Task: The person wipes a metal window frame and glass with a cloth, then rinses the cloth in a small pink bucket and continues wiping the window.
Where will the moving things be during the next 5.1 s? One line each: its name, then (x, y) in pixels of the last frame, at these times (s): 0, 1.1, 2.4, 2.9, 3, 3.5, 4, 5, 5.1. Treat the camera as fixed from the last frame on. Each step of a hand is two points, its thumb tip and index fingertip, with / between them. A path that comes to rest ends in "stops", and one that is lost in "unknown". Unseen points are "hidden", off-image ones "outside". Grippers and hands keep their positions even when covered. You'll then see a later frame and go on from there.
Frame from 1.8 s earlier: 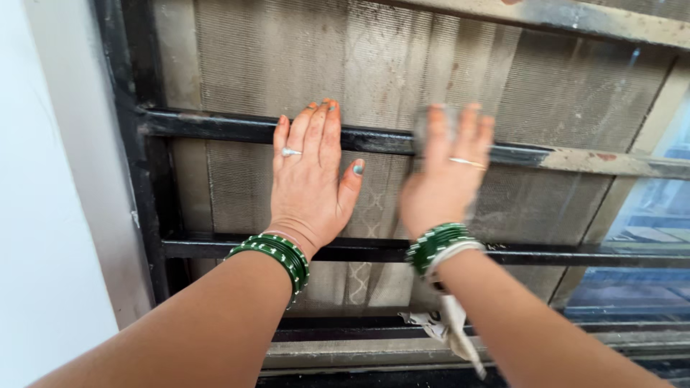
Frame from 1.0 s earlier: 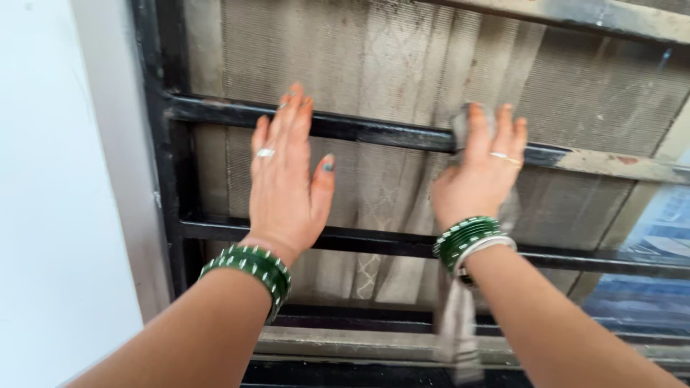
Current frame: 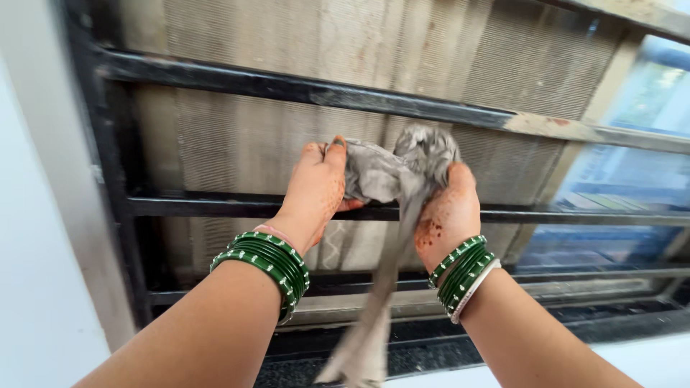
grey cloth rag: (401, 178) (482, 188) (489, 131) (516, 114) (482, 114) (464, 124) (534, 119) (525, 123) (509, 119)
left hand: (340, 141)/(343, 156) (443, 146)/(439, 152) (421, 169)/(429, 103) (431, 176)/(438, 97) (428, 173)/(438, 96) (419, 159)/(438, 100) (424, 168)/(436, 98) (377, 158)/(366, 86) (364, 155)/(347, 84)
right hand: (449, 164)/(418, 156) (545, 182)/(521, 169) (485, 147)/(497, 103) (511, 137)/(524, 106) (479, 139)/(487, 102) (469, 149)/(473, 105) (520, 147)/(554, 111) (506, 136)/(554, 105) (491, 141)/(537, 102)

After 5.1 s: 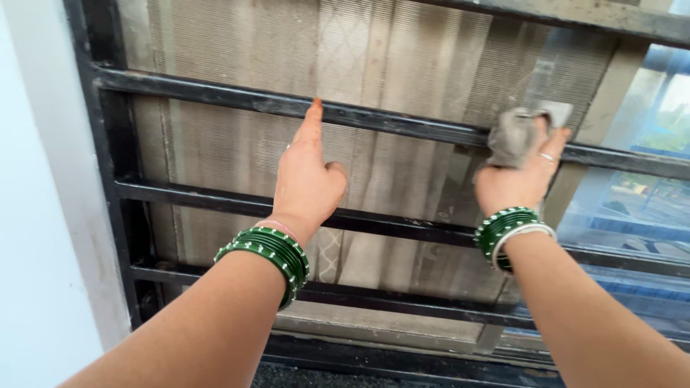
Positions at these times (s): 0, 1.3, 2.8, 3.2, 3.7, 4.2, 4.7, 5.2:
grey cloth rag: (517, 138) (376, 179) (420, 140) (434, 126) (262, 109) (334, 107) (211, 117) (161, 101)
left hand: (329, 167)/(313, 97) (359, 168)/(342, 181) (325, 164)/(326, 131) (264, 162)/(253, 118) (221, 150)/(194, 102) (163, 150)/(149, 113) (140, 165)/(128, 137) (124, 178)/(112, 151)
right hand: (496, 162)/(551, 119) (384, 146)/(393, 133) (409, 159)/(433, 108) (424, 137)/(453, 102) (263, 135)/(272, 79) (331, 128)/(345, 83) (219, 141)/(218, 85) (178, 115)/(166, 72)

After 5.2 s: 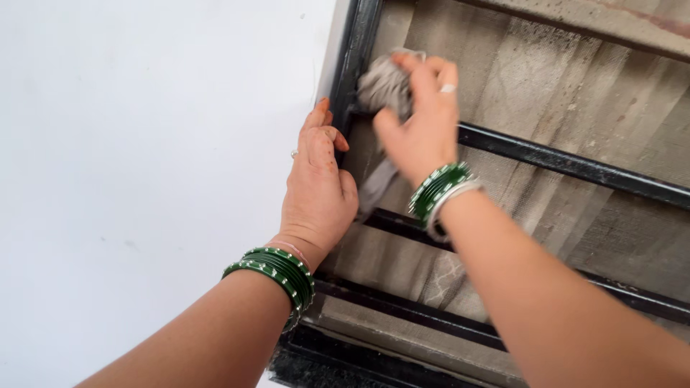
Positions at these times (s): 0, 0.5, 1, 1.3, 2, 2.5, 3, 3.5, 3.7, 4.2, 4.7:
grey cloth rag: (383, 92) (338, 144) (365, 131) (447, 166) (575, 266) outside (646, 261) (550, 243) (574, 262) (532, 248) outside
left hand: (334, 174)/(338, 145) (317, 173)/(320, 137) (325, 187)/(331, 163) (371, 202)/(379, 171) (526, 261)/(542, 227) (534, 259)/(537, 224) (570, 260)/(548, 231) (482, 231)/(471, 213) (436, 225)/(427, 214) (539, 261)/(535, 244) outside
right hand: (395, 109)/(402, 59) (361, 149)/(336, 117) (387, 152)/(363, 110) (461, 194)/(447, 151) (592, 291)/(580, 245) outside (616, 258)/(665, 251) (557, 254)/(569, 224) (584, 258)/(612, 231) (522, 272)/(537, 237) outside

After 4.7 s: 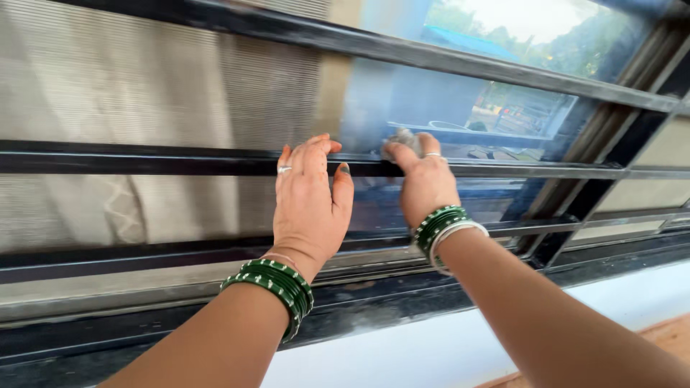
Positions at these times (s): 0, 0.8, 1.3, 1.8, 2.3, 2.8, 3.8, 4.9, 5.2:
grey cloth rag: (401, 145) (421, 180) (385, 193) (343, 200) (261, 217) (275, 180) (359, 87) (350, 101) (453, 102)
left hand: (340, 169)/(332, 145) (400, 152)/(396, 161) (338, 166)/(339, 164) (322, 157)/(314, 171) (221, 129)/(230, 166) (285, 144)/(296, 137) (238, 97)/(217, 10) (234, 84)/(240, 12) (244, 94)/(242, 15)
right hand: (416, 182)/(387, 146) (443, 165)/(433, 140) (402, 184)/(400, 157) (367, 128)/(363, 179) (328, 223)/(321, 226) (278, 189)/(261, 100) (369, 92)/(355, 48) (364, 83)/(349, 37) (459, 95)/(459, 56)

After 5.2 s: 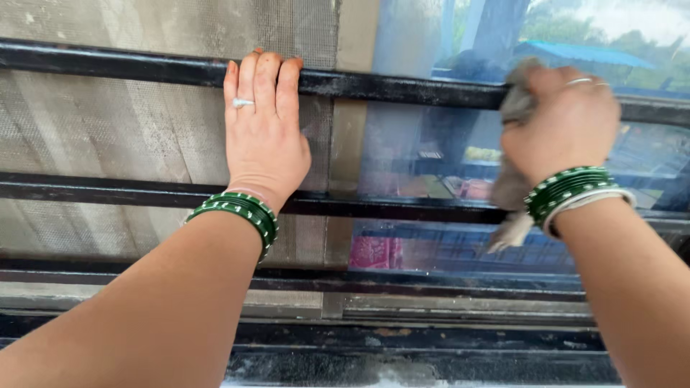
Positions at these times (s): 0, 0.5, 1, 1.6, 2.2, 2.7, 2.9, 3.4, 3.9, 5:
grey cloth rag: (515, 129) (410, 118) (378, 194) (378, 244) (394, 237) (372, 251) (378, 246) (377, 287) (391, 233) (391, 248)
left hand: (295, 126)/(293, 58) (300, 123)/(291, 59) (376, 191)/(348, 160) (370, 206)/(360, 220) (373, 257)/(355, 255) (349, 197)/(368, 201) (372, 180)/(390, 177) (369, 213)/(390, 222) (396, 246)/(404, 247) (403, 240)/(405, 236)
right hand: (522, 122)/(522, 80) (410, 123)/(409, 74) (384, 168)/(392, 147) (412, 192)/(400, 195) (411, 169)/(414, 181) (439, 223)/(443, 222) (407, 220)/(406, 200) (406, 221)/(421, 207) (390, 141)/(394, 102) (379, 166)/(365, 161)

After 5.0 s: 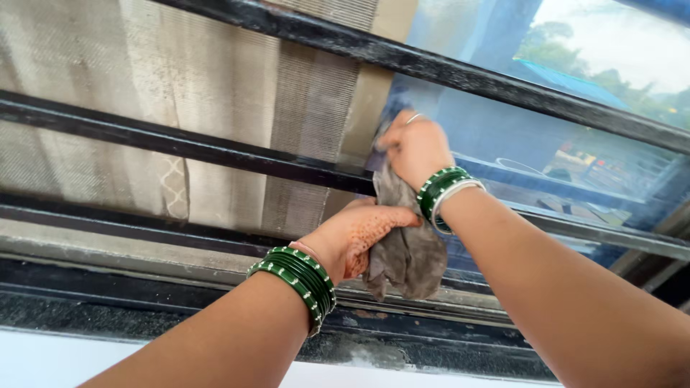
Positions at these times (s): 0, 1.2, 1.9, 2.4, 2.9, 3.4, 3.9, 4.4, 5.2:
grey cloth rag: (401, 226) (396, 194) (410, 277) (383, 242) (379, 284) (377, 268) (366, 282) (340, 284) (439, 165)
left hand: (420, 218)/(418, 216) (407, 196)/(404, 196) (407, 300)/(412, 283) (384, 274)/(367, 236) (391, 280)/(379, 262) (383, 263)/(366, 244) (375, 279)/(370, 278) (349, 277)/(340, 255) (433, 184)/(407, 135)
right hand: (392, 149)/(380, 143) (403, 120)/(391, 114) (459, 237)/(470, 230) (399, 199)/(431, 167) (395, 224)/(379, 187) (399, 208)/(387, 167) (394, 237)/(390, 205) (370, 233)/(364, 200) (455, 162)/(481, 149)

